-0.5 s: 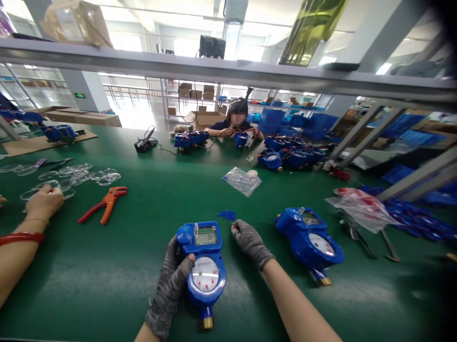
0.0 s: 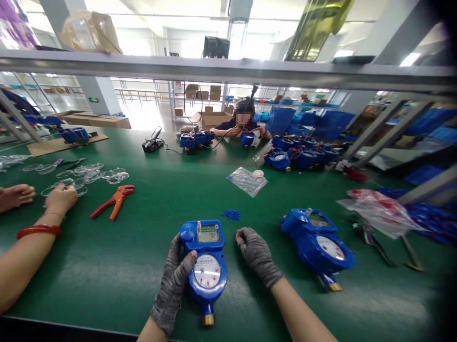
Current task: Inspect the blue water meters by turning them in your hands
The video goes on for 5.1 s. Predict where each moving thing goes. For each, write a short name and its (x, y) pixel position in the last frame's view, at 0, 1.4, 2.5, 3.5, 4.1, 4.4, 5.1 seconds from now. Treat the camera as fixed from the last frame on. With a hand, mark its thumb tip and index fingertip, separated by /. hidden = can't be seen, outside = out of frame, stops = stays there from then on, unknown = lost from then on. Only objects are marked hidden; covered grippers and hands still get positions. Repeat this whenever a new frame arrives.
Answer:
right hand: (239, 237)/(237, 239) (245, 223)/(244, 222) (249, 235)/(248, 237) (255, 231)/(252, 229) (251, 232)/(249, 233) (251, 231)/(250, 231) (254, 234)/(252, 233)

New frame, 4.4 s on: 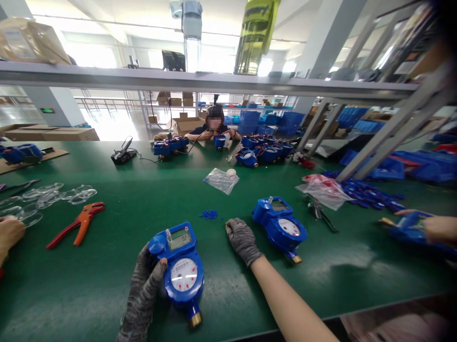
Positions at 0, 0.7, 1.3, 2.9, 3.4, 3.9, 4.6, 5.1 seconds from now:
blue water meter: (181, 265) (180, 265) (181, 265) hidden hidden (177, 266) (174, 258) (172, 260)
right hand: (228, 226)/(227, 227) (230, 228)/(229, 228) (230, 229)/(229, 230) (233, 229)/(232, 229) (234, 229)/(232, 229) (221, 236)/(219, 237) (159, 265)/(153, 260) (158, 286)/(154, 277)

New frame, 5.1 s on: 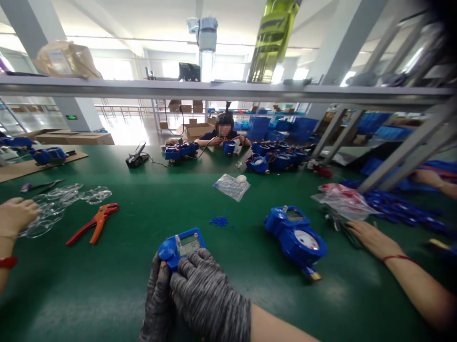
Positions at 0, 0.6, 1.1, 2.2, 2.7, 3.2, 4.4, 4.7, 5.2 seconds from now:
blue water meter: (184, 266) (189, 271) (198, 272) hidden (201, 262) (178, 281) (198, 269) stops
left hand: (168, 263)/(169, 252) (176, 264)/(167, 247) (186, 261)/(181, 245) unknown
right hand: (170, 293)/(166, 283) (236, 228)/(235, 224) (235, 227)/(234, 227) (225, 250)/(223, 248) (222, 246)/(221, 241) (226, 260)/(221, 256) (233, 232)/(231, 232) (237, 229)/(236, 231) (231, 233)/(230, 234)

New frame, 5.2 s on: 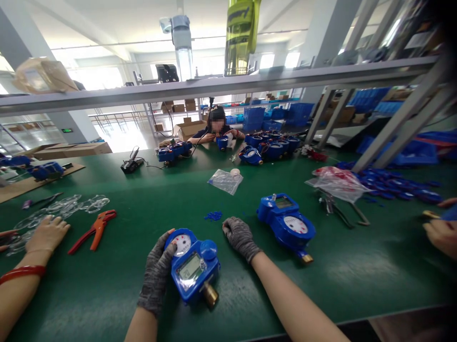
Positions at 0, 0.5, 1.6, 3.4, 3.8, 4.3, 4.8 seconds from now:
blue water meter: (189, 261) (190, 262) (191, 264) (181, 274) (164, 269) (92, 237) (91, 239)
right hand: (225, 227)/(224, 228) (227, 227)/(224, 229) (229, 234)/(227, 233) (204, 252)/(200, 245) (206, 245)/(206, 239) (217, 249)/(218, 241) (291, 211)/(290, 201)

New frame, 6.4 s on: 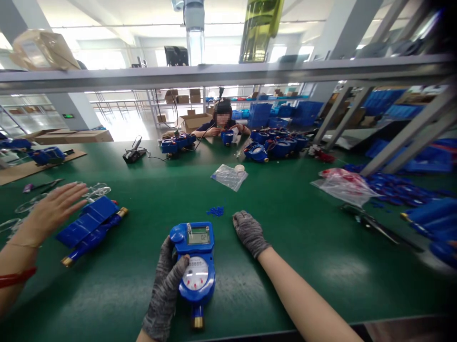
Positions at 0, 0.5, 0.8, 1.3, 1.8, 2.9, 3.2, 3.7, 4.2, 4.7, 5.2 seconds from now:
right hand: (236, 219)/(234, 218) (224, 227)/(221, 227) (260, 226)/(249, 218) (215, 234)/(213, 233) (214, 227)/(213, 227) (227, 206)/(227, 214) (219, 230)/(218, 233) (212, 253)/(210, 256) (214, 270)/(212, 266) (208, 266)/(204, 258) (216, 218)/(213, 215)

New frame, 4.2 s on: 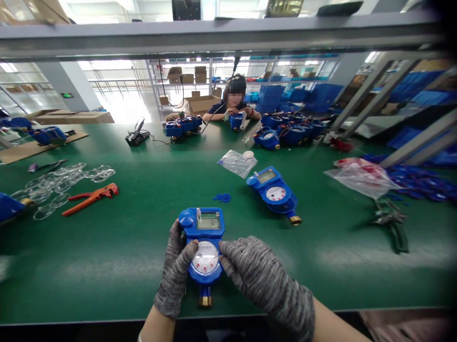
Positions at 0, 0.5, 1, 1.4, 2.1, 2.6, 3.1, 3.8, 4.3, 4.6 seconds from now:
blue water meter: (205, 247) (200, 248) (200, 249) (201, 248) (201, 247) (198, 243) (195, 244) (200, 250) (191, 248) (189, 243)
left hand: (195, 240)/(184, 219) (189, 247)/(173, 229) (176, 239)/(171, 218) (175, 249)/(166, 230) (180, 250)/(166, 231) (181, 248)/(170, 229) (181, 247)/(170, 229) (180, 241)/(174, 219) (203, 265)/(170, 235) (190, 260)/(180, 230)
right hand: (223, 256)/(221, 252) (218, 252)/(213, 244) (223, 204)/(219, 201) (225, 204)/(224, 204) (226, 209)/(225, 210) (191, 258)/(190, 261) (192, 257)/(189, 258) (214, 248)/(208, 241) (234, 199)/(231, 195) (233, 198)/(231, 198)

